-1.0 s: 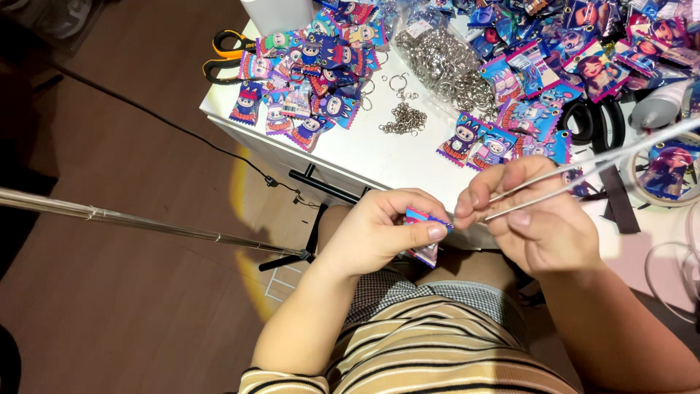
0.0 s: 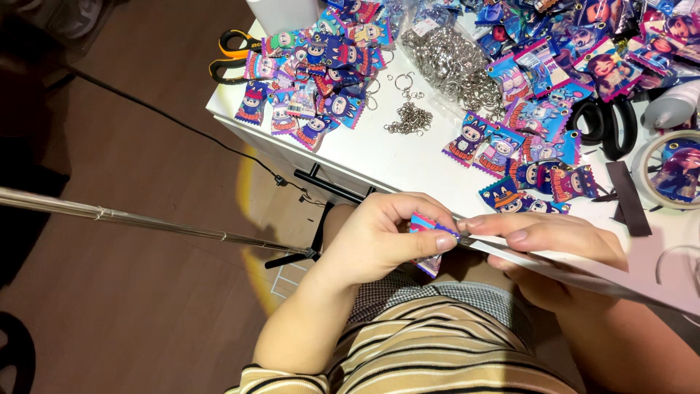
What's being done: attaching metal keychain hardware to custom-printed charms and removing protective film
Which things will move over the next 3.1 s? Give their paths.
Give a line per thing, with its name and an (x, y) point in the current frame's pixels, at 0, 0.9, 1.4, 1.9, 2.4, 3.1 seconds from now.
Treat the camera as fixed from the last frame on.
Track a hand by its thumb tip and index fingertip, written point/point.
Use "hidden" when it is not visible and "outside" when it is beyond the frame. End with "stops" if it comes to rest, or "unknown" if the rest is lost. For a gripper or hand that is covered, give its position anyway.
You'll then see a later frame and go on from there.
long metal tweezers: (580, 277) (578, 287) (579, 295) (578, 300) (586, 282) (587, 277)
left hand: (450, 241)/(453, 234) (452, 243)/(453, 233) (453, 245)/(457, 235) (449, 243)/(453, 233) (452, 253)/(457, 245) (449, 256)/(454, 244)
right hand: (503, 257)/(514, 243) (499, 262)/(511, 250) (502, 260)/(503, 254) (502, 277)/(498, 256) (514, 271)/(506, 261) (523, 277)/(496, 262)

